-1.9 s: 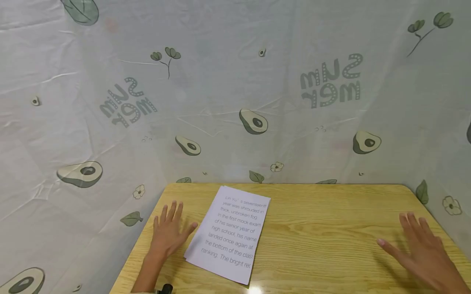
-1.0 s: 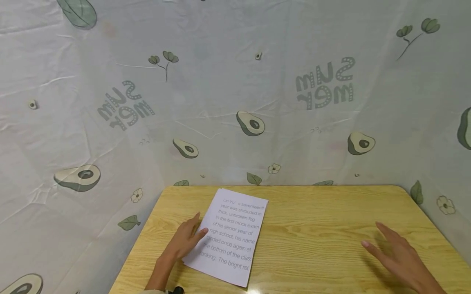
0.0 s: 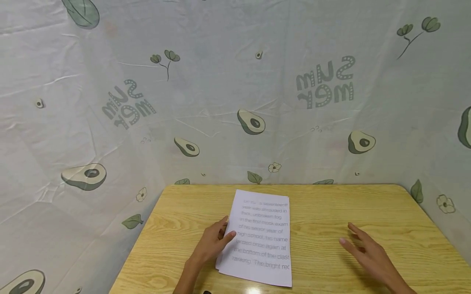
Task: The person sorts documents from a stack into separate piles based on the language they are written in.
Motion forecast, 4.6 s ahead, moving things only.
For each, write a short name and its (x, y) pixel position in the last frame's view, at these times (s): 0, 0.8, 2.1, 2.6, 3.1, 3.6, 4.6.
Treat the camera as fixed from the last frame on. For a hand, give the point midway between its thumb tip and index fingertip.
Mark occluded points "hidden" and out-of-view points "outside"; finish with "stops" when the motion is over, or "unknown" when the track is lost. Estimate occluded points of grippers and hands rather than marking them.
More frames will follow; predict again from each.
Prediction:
stack of printed papers: (258, 236) (279, 236) (278, 231) stops
English text sheet: (258, 236) (279, 236) (279, 232) (278, 235) (279, 234) (284, 231) (323, 231)
left hand: (236, 224) (253, 225) (257, 221) (255, 220) (253, 219) (258, 216) (293, 214)
right hand: (349, 229) (318, 229) (306, 227) (308, 227) (310, 228) (316, 223) (353, 222)

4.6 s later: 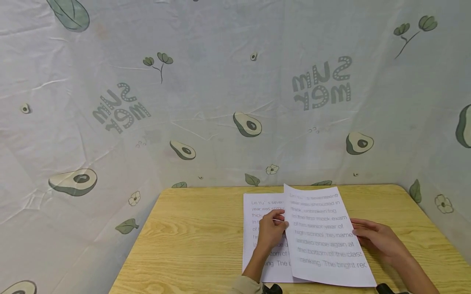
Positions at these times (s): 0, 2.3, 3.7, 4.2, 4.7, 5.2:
English text sheet: (321, 234) (344, 236) stops
left hand: (291, 217) (309, 215) (247, 218) stops
right hand: (352, 225) (381, 224) (311, 225) (309, 228) stops

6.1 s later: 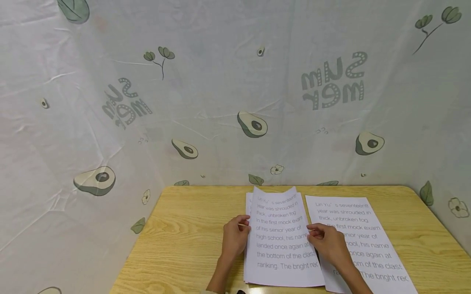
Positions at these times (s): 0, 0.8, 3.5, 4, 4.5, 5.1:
English text sheet: (280, 236) (281, 233) (355, 240) (356, 242) (353, 244) (352, 244)
left hand: (254, 223) (253, 220) (321, 226) (322, 226) (314, 222) (281, 221)
right hand: (312, 232) (315, 228) (391, 238) (391, 241) (391, 239) (349, 233)

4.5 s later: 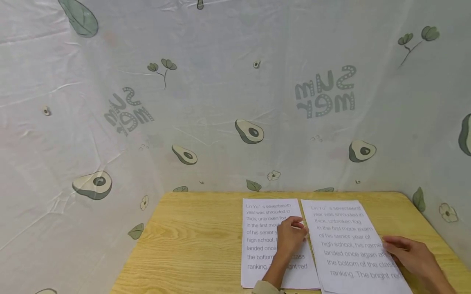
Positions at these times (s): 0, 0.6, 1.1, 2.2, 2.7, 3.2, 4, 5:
English text sheet: (276, 242) (276, 242) (276, 242) (275, 241) (274, 241) (276, 240) (280, 237) (307, 236)
left hand: (310, 225) (278, 225) (255, 224) (250, 229) (251, 228) (253, 228) (253, 226) (277, 225)
right hand: (383, 241) (343, 235) (320, 235) (308, 239) (305, 235) (307, 235) (314, 232) (343, 230)

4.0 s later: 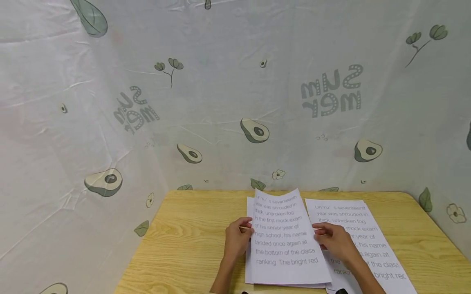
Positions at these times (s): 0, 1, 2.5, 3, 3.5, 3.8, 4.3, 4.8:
English text sheet: (285, 236) (311, 235) (354, 242) stops
left hand: (257, 225) (281, 224) (322, 227) (323, 228) (306, 222) (288, 222) (262, 221) (251, 224)
right hand: (318, 231) (348, 229) (390, 239) (391, 242) (389, 238) (364, 234) (331, 233) (316, 234)

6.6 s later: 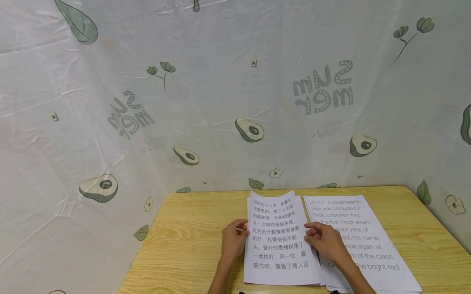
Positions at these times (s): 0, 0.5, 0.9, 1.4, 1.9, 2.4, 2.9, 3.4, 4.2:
Chinese text sheet: (277, 237) (272, 234) (258, 233) (240, 236) (224, 237) (212, 238) stops
left hand: (253, 226) (246, 224) (233, 224) (217, 226) (203, 227) (190, 230) (190, 231) (190, 229) (235, 223)
right hand: (309, 232) (305, 231) (291, 230) (272, 232) (256, 233) (244, 235) (243, 236) (247, 234) (292, 229)

